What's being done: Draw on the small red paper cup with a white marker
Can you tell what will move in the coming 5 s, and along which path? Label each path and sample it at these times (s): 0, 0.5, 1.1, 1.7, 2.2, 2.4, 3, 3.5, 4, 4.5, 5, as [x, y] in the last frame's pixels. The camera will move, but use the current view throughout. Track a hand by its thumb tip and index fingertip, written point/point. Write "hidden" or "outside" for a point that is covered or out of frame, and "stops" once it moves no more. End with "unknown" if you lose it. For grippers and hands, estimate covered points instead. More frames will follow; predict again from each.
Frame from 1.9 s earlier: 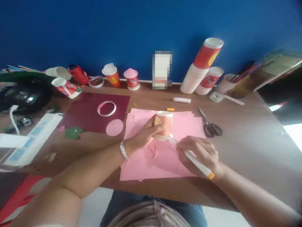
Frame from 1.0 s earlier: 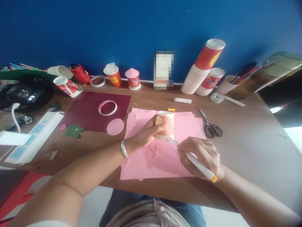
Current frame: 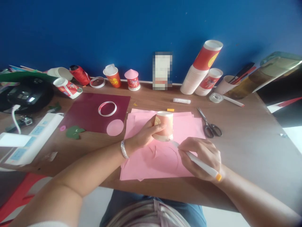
white marker with orange end: [199, 163] [195, 163] [196, 160] [194, 166] [194, 163] [193, 163] [194, 169] [197, 165] stops
right hand: [183, 148]/[181, 152] [180, 149]/[177, 153] [182, 145]/[180, 150] [179, 150]/[177, 155] [178, 148]/[177, 153] [177, 148]/[176, 153] [177, 154]/[175, 157] [181, 148]/[180, 153] [180, 148]/[178, 152] stops

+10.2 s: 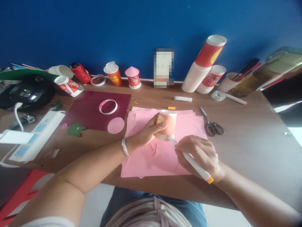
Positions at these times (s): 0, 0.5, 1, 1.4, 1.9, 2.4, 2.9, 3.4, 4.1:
white marker with orange end: [194, 163] [196, 168] [194, 166] [191, 164] [196, 167] [194, 163] [190, 163] [192, 164] [185, 169]
left hand: [167, 122]/[171, 120] [169, 123]/[170, 121] [169, 122]/[171, 121] [169, 122]/[171, 121] [164, 117]/[171, 119] [164, 119]/[168, 119] [168, 121]/[168, 120] [167, 120]/[169, 120] [166, 120]/[165, 123]
right hand: [179, 147]/[177, 150] [179, 150]/[177, 154] [178, 148]/[176, 150] [178, 148]/[175, 150] [179, 149]/[178, 151] [179, 147]/[177, 148] [177, 148]/[175, 150] [178, 148]/[176, 150] [171, 160]/[168, 162]

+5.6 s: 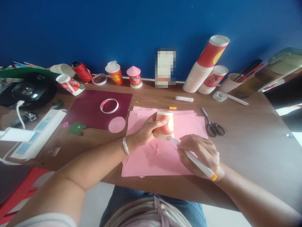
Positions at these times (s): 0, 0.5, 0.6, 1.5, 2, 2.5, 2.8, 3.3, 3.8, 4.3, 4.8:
white marker with orange end: [196, 161] [195, 162] [195, 162] [195, 162] [196, 163] [195, 162] [195, 161] [198, 164] [194, 165] [193, 164] [195, 168]
right hand: [181, 148]/[179, 150] [180, 147]/[178, 151] [180, 147]/[178, 150] [181, 149]/[178, 152] [180, 148]/[178, 152] [180, 147]/[178, 151] [181, 146]/[179, 150] [182, 148]/[181, 153] [179, 149]/[177, 154] [178, 147]/[176, 152] [180, 152]/[178, 157]

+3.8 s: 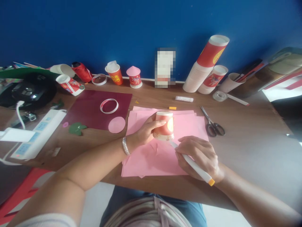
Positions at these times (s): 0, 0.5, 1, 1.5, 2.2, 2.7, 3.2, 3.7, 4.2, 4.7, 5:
left hand: [164, 121]/[171, 120] [166, 122]/[171, 120] [166, 122]/[171, 120] [166, 121]/[171, 122] [165, 118]/[170, 118] [169, 121]/[168, 120] stops
right hand: [179, 149]/[177, 154] [178, 147]/[176, 152] [179, 152]/[178, 157] [180, 149]/[178, 153] [177, 158]/[174, 160] [179, 149]/[177, 152] [178, 148]/[176, 152] [178, 147]/[176, 152] [178, 146]/[176, 150] [179, 146]/[177, 152] [180, 149]/[177, 154]

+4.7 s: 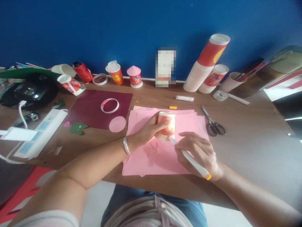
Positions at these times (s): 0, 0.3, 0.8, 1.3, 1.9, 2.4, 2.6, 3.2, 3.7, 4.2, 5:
white marker with orange end: [193, 161] [194, 163] [191, 162] [190, 160] [193, 159] [193, 159] [193, 159] [193, 161] [192, 162] [193, 169] [193, 167]
right hand: [179, 145]/[177, 151] [180, 148]/[177, 153] [179, 146]/[176, 152] [177, 146]/[176, 151] [179, 144]/[178, 149] [180, 142]/[178, 150] [180, 143]/[178, 151] [180, 145]/[178, 152] [179, 146]/[177, 153] [178, 153]/[175, 160] [178, 153]/[176, 158]

